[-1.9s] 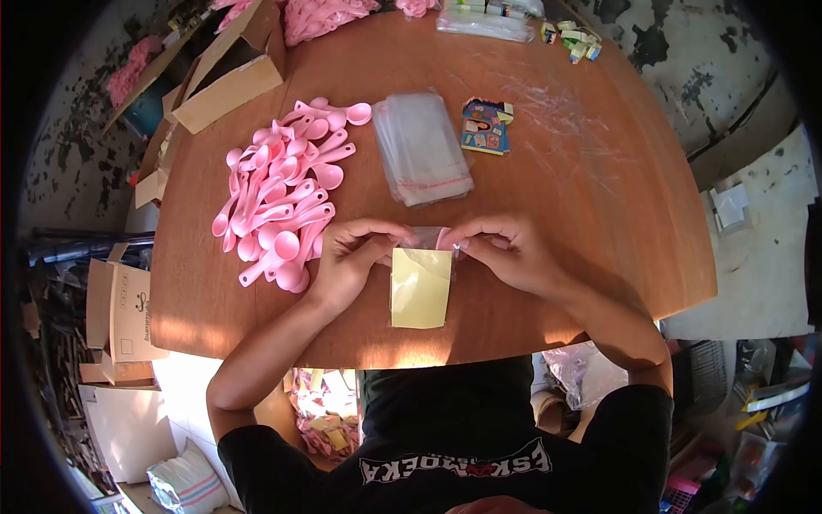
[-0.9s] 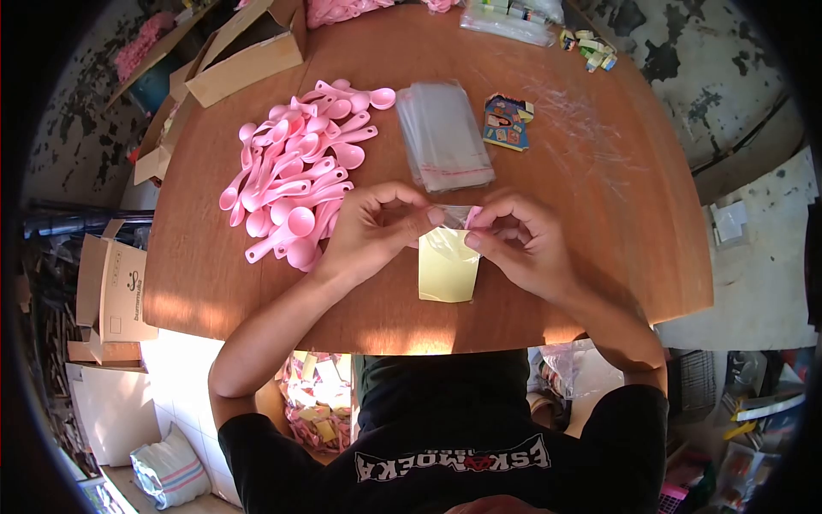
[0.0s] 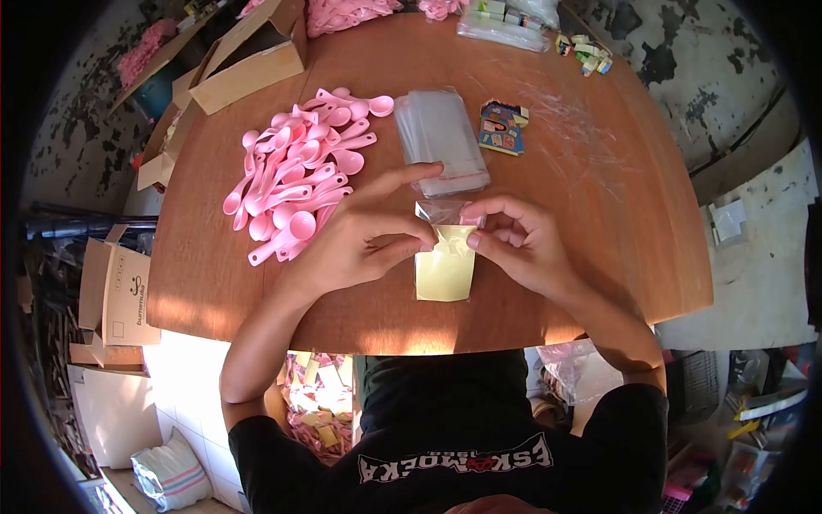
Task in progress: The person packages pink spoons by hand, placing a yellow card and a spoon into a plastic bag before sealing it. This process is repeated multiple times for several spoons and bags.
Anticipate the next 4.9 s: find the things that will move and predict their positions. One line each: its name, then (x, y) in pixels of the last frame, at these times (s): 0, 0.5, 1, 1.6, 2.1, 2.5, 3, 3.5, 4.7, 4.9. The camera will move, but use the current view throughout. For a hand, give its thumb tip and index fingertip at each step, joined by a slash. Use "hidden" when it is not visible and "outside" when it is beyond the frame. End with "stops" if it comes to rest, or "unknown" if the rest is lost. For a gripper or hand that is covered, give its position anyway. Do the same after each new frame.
clear bag with yellow card and pink spoon: (444, 254) (451, 255) (447, 268) (458, 259) (438, 242) (440, 252) (438, 257) (434, 261) (412, 335) (348, 456)
left hand: (424, 255)/(430, 244) (421, 249)/(428, 245) (451, 241)/(456, 220) (444, 283)/(460, 214) (436, 236)/(429, 184) (419, 208)/(426, 201) (416, 219)/(429, 209) (407, 218)/(423, 212) (391, 343)/(401, 292) (339, 455)/(358, 444)
right hand: (471, 236)/(466, 214) (479, 236)/(472, 214) (457, 258)/(468, 236) (557, 173)/(546, 157) (477, 206)/(466, 202) (477, 214)/(467, 205) (482, 223)/(470, 217) (486, 231)/(469, 228) (481, 265)/(474, 212) (485, 237)/(479, 190)

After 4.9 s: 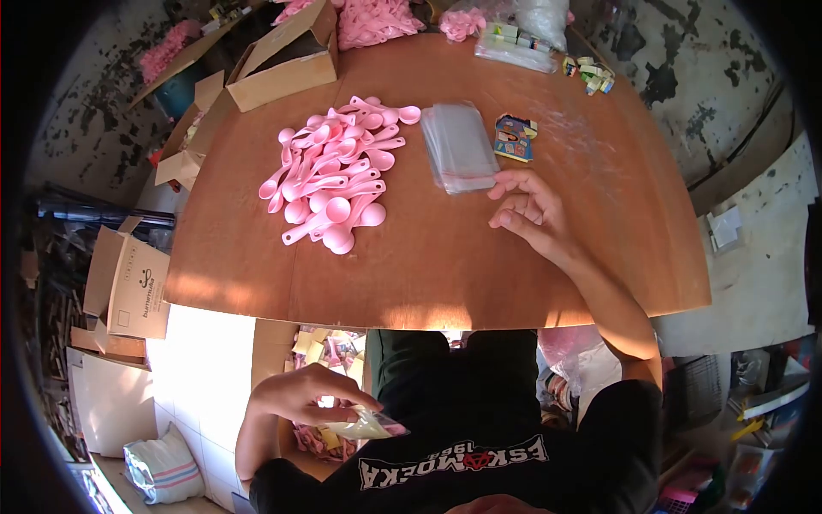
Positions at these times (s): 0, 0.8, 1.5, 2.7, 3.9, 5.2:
clear plastic bag: hidden (454, 148) (460, 146) (464, 154) (447, 178) (420, 188)
yellow card with printed front: hidden (513, 138) (513, 138) (513, 138) (511, 134) (464, 161)
left hand: (357, 423)/(377, 409) (381, 386)/(383, 360) (442, 405)/(459, 382) (445, 223)/(473, 180) (428, 186)/(434, 180) (420, 184)/(427, 179)
right hand: (500, 218)/(496, 181) (476, 204)/(475, 174) (487, 190)/(483, 160) (491, 206)/(480, 193) (514, 161)/(513, 142) (504, 152)/(505, 145)

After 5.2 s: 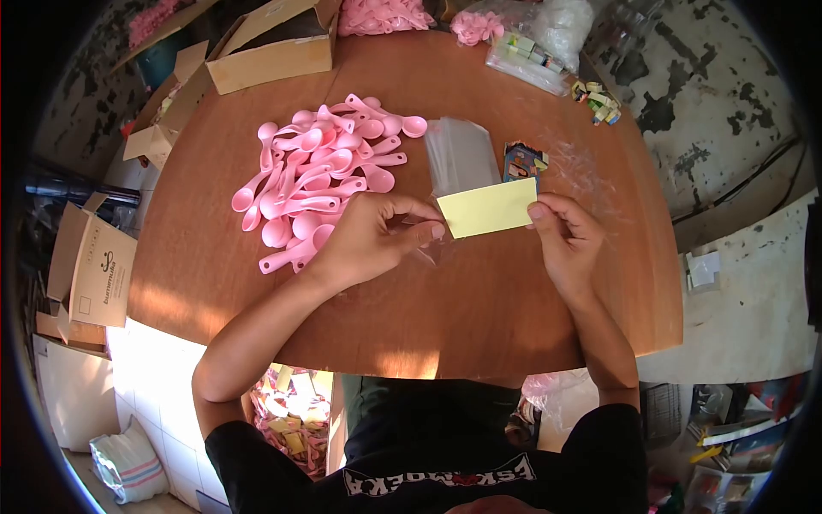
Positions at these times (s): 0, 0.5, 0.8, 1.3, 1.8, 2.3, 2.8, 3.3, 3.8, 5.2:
clear plastic bag: (434, 234) (427, 249) (433, 260) (422, 254) (332, 145) (327, 150) (422, 236) (434, 247) (429, 248) (469, 263)
yellow card with printed front: (488, 208) (478, 222) (466, 243) (414, 273) (334, 187) (330, 201) (407, 256) (418, 271) (415, 270) (463, 305)
pink plastic spoon: hidden hidden hidden hidden hidden hidden (461, 179) (462, 173) (506, 156) (463, 259)
left hand: (436, 231)/(442, 222) (433, 239)/(436, 232) (451, 251)/(451, 246) (450, 243)/(456, 214) (350, 140)/(346, 116) (356, 156)/(341, 109) (437, 238)/(437, 193) (449, 257)/(449, 220) (447, 257)/(446, 212) (455, 247)/(457, 182)
right hand: (534, 207)/(535, 196) (521, 217)/(522, 205) (511, 232)/(512, 222) (459, 262)/(449, 240) (379, 196)/(368, 173) (343, 222)/(324, 180) (483, 187)/(479, 176) (474, 175)/(468, 163) (517, 149)/(554, 94) (507, 210)/(497, 189)

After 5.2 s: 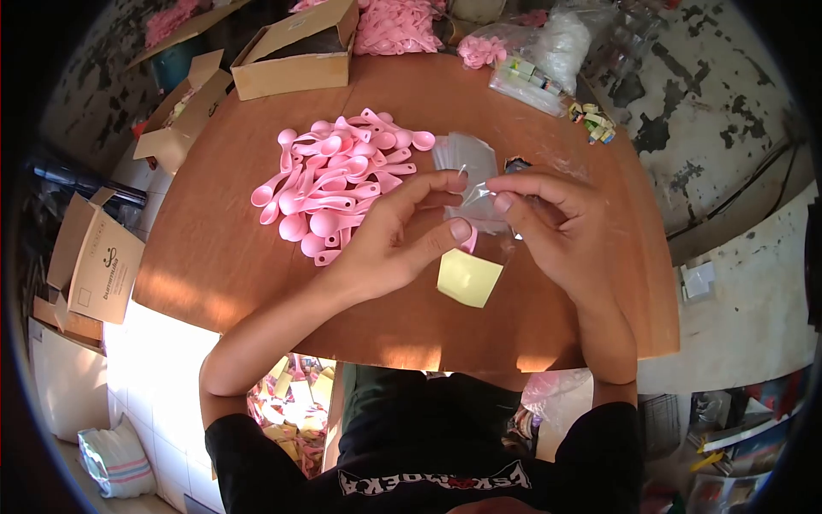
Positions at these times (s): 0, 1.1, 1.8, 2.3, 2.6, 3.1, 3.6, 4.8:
clear plastic bag: (474, 244) (502, 316) (458, 258) (450, 264) (456, 273) (452, 287) (448, 303) (288, 410)
yellow card with printed front: (469, 278) (491, 342) (462, 279) (453, 287) (458, 297) (451, 309) (447, 314) (292, 414)
pink plastic spoon: (469, 240) (492, 326) (458, 262) (449, 267) (450, 270) (443, 269) (438, 269) (274, 390)
left hand: (462, 229)/(464, 178) (487, 313)/(510, 292) (448, 254)/(454, 233) (443, 259)/(439, 223) (446, 274)/(449, 242) (431, 261)/(438, 246) (423, 266)/(431, 249) (289, 410)/(279, 381)
right hand: (505, 198)/(497, 181) (534, 279)/(535, 271) (588, 173)/(596, 154) (471, 272)/(464, 254) (479, 267)/(474, 256) (479, 260)/(473, 246) (486, 269)/(475, 265) (480, 228)/(478, 199)

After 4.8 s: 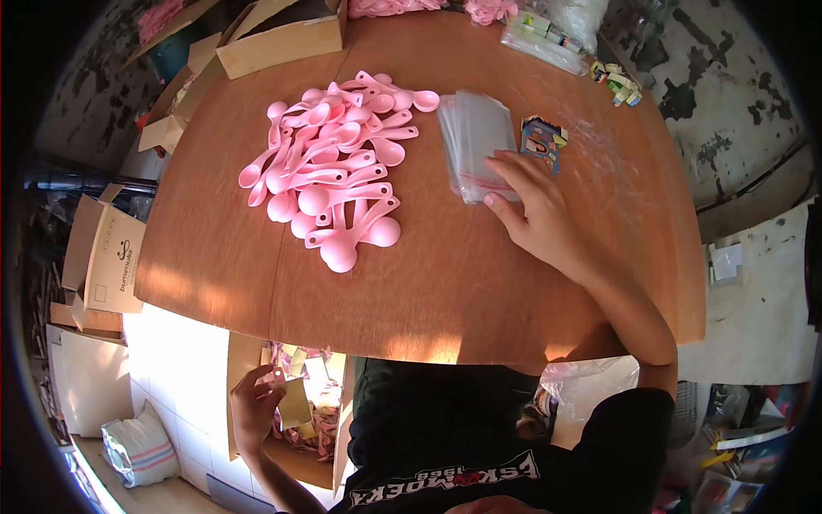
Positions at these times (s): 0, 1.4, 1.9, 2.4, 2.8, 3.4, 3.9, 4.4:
clear plastic bag: (480, 145) (483, 191) (436, 196) (451, 212) (468, 225) (472, 263) (503, 293) (400, 280)
yellow card with printed front: (542, 141) (542, 141) (545, 147) (556, 157) (539, 176) (480, 262) (440, 372) (398, 330)
left hand: (291, 399)/(280, 370) (445, 225)/(457, 198) (431, 195)/(435, 188) (447, 211)/(449, 213) (460, 221)/(463, 216) (484, 258)/(490, 242) (495, 311)/(502, 269) (414, 311)/(403, 276)
right hand: (492, 199)/(488, 165) (527, 193)/(531, 171) (543, 168)/(543, 160) (614, 158)/(604, 147) (599, 181)/(597, 169) (518, 242)/(519, 223) (505, 312)/(485, 304) (417, 107)/(408, 89)

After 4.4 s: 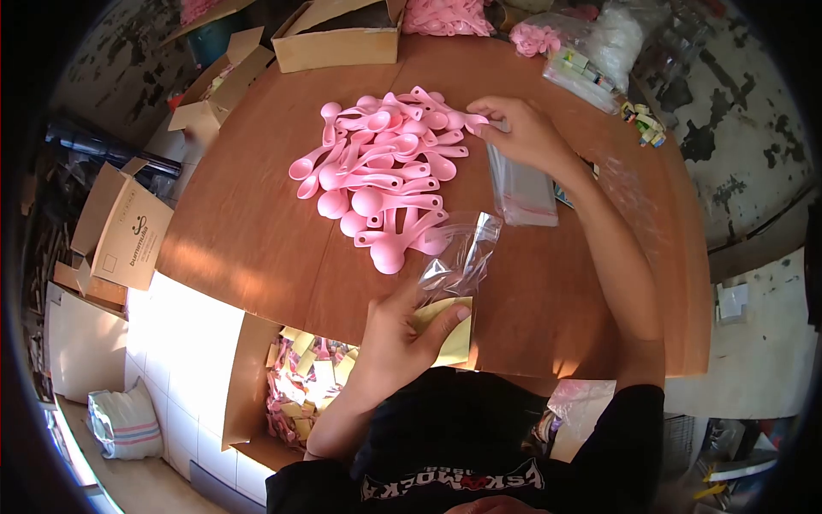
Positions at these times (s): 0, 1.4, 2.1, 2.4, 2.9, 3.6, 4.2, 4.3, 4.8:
clear plastic bag: (452, 285) (441, 297) (504, 298) (512, 295) (611, 213) (540, 301) (540, 295) (542, 311) (524, 321)
yellow card with printed front: (446, 330) (443, 340) (502, 342) (509, 337) (597, 231) (527, 347) (535, 357) (537, 360) (545, 368)
pink plastic spoon: (470, 121) (522, 166) (572, 218) (536, 261) (623, 207) (526, 293) (522, 308) (519, 316) (504, 336)
left hand: (464, 314)/(456, 281) (453, 318)/(445, 284) (519, 317)/(520, 282) (513, 295)/(513, 278) (525, 306)/(515, 228) (543, 257)/(548, 242) (543, 314)/(553, 289) (532, 323)/(543, 302) (512, 320)/(521, 296)
right hand: (476, 130)/(468, 112) (525, 158)/(525, 152) (581, 212)/(612, 161) (547, 246)/(561, 209) (658, 206)/(667, 179) (587, 255)/(590, 241) (578, 282)/(582, 270) (580, 284)/(586, 282) (737, 203)/(733, 203)

